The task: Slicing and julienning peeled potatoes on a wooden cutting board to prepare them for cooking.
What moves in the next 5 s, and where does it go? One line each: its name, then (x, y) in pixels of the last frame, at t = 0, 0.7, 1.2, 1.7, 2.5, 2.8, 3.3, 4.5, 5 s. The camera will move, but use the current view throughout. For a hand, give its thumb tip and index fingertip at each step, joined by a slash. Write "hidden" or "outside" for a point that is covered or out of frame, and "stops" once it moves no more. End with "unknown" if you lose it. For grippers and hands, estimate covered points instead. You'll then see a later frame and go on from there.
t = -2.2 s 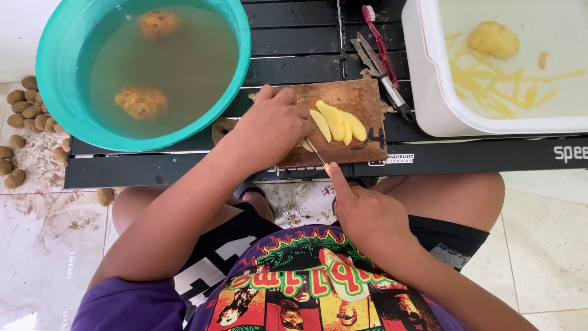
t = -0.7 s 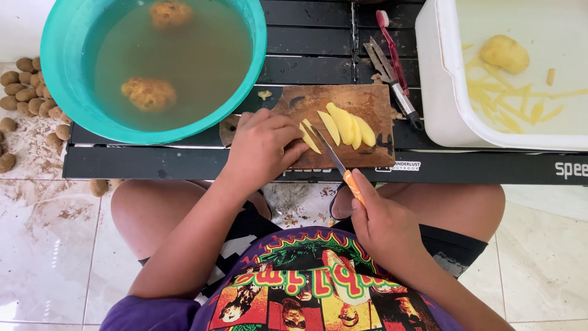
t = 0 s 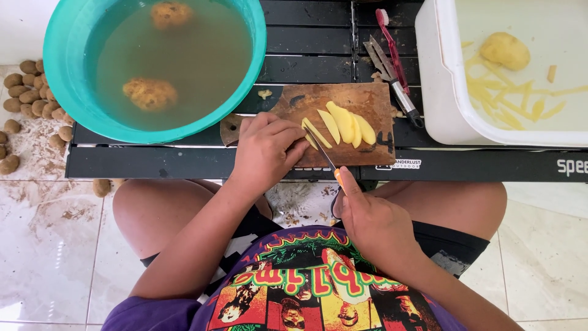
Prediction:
orange-handled knife: (332, 165) (324, 156) (326, 157) (333, 176) (352, 157) (348, 158) (337, 165) (524, 102) (565, 111)
peeled potato slice: (314, 136) (314, 136) (314, 138) (316, 145) (311, 138) (311, 138) (312, 140) (515, 54) hidden
thin potato strip: hidden hidden hidden (309, 145) (303, 149) (304, 156) (320, 148) (320, 148) hidden
left hand: (302, 144)/(302, 133) (305, 138)/(304, 135) (306, 142)/(307, 139) (302, 151)/(303, 129) (298, 134)/(294, 145) (299, 146)/(294, 149) (304, 145)/(304, 144) (314, 129)/(313, 127) (336, 127)/(337, 123)
right hand: (346, 202)/(347, 167) (341, 190)/(336, 153) (343, 190)/(345, 154) (351, 206)/(347, 175) (368, 188)/(366, 156) (368, 183)/(364, 158) (356, 189)/(351, 167) (527, 149)/(549, 122) (564, 163)/outside

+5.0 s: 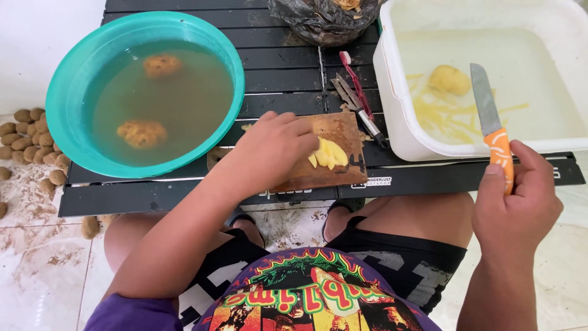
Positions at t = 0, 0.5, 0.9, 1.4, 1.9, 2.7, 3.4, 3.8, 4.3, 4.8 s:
orange-handled knife: (492, 127) (495, 136) (424, 149) (379, 165) (318, 178) (305, 178) (306, 180) (318, 193) (321, 193) (309, 175)
peeled potato slice: (312, 160) (310, 157) (309, 154) (301, 160) (291, 162) (291, 168) (290, 165) (290, 162) stops
left hand: (305, 153)/(306, 149) (391, 113)/(388, 94) (291, 148)/(298, 141) (296, 164)/(295, 153) (288, 175)/(283, 163) (294, 172)/(283, 162) (293, 169)/(284, 161) (288, 167)/(279, 161) stops
right hand: (499, 170)/(516, 146) (503, 181)/(519, 157) (438, 191)/(451, 166) (396, 197)/(400, 171) (335, 207)/(335, 185) (327, 210)/(319, 183) (330, 215)/(321, 188) (340, 233)/(334, 198) (342, 225)/(340, 198) (328, 205)/(325, 176)

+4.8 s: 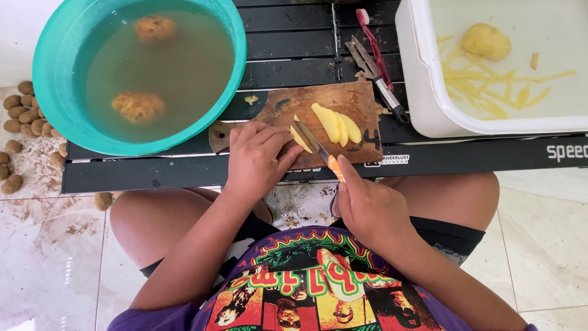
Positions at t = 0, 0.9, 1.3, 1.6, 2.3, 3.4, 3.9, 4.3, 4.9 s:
orange-handled knife: (324, 154) (317, 157) (318, 164) (326, 169) (337, 149) (331, 151) (483, 89) (542, 82) (463, 103)
peeled potato slice: (300, 137) (302, 136) (302, 136) (302, 134) (302, 134) (304, 130) (460, 32) hidden hidden
peeled potato slice: (327, 122) (327, 122) (327, 122) (327, 122) (327, 122) (327, 122) (327, 122) (327, 122) (334, 132)
left hand: (301, 142)/(293, 138) (301, 142)/(293, 137) (301, 142)/(293, 136) (297, 145)/(292, 134) (296, 139)/(290, 139) (295, 141)/(298, 135) (288, 142)/(290, 126) (289, 145)/(289, 129) (326, 125)/(336, 113)
right hand: (344, 187)/(341, 156) (342, 190)/(334, 160) (341, 201)/(334, 167) (345, 202)/(342, 173) (357, 179)/(352, 151) (354, 169)/(342, 154) (499, 133)/(499, 104) (554, 127)/(569, 98) (479, 156)/(491, 124)

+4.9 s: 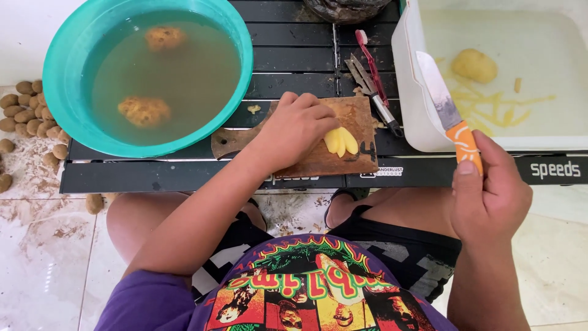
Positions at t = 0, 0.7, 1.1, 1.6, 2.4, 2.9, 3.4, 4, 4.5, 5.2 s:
orange-handled knife: (451, 117) (350, 158) (317, 167) (310, 159) (300, 155) (310, 174) (323, 180) (307, 162) (303, 160) (306, 169)
peeled potato slice: (331, 141) (295, 144) (292, 146) stops
left hand: (325, 133)/(334, 122) (285, 141)/(284, 150) (297, 159)/(287, 149) (297, 160)/(286, 150) (297, 159)/(287, 149) (295, 161)/(285, 147) (293, 161)/(285, 147) (294, 157)/(286, 150) stops
right hand: (466, 166)/(476, 136) (371, 190)/(370, 162) (332, 197)/(329, 172) (326, 194)/(321, 165) (315, 192)/(308, 162) (332, 219)/(323, 183) (342, 213)/(340, 184) (325, 199)/(319, 168) (322, 197)/(314, 167) (322, 210)/(313, 179)

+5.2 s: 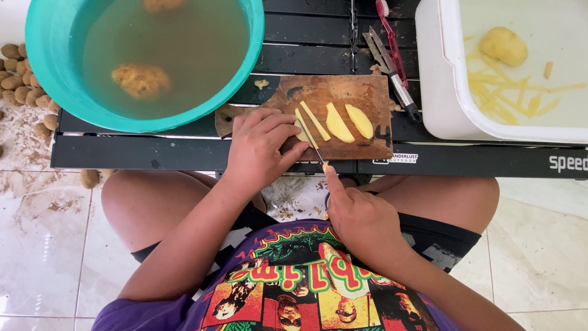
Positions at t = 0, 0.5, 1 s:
right hand: (334, 199)/(327, 166) (344, 186)/(342, 155) (337, 188)/(329, 158)

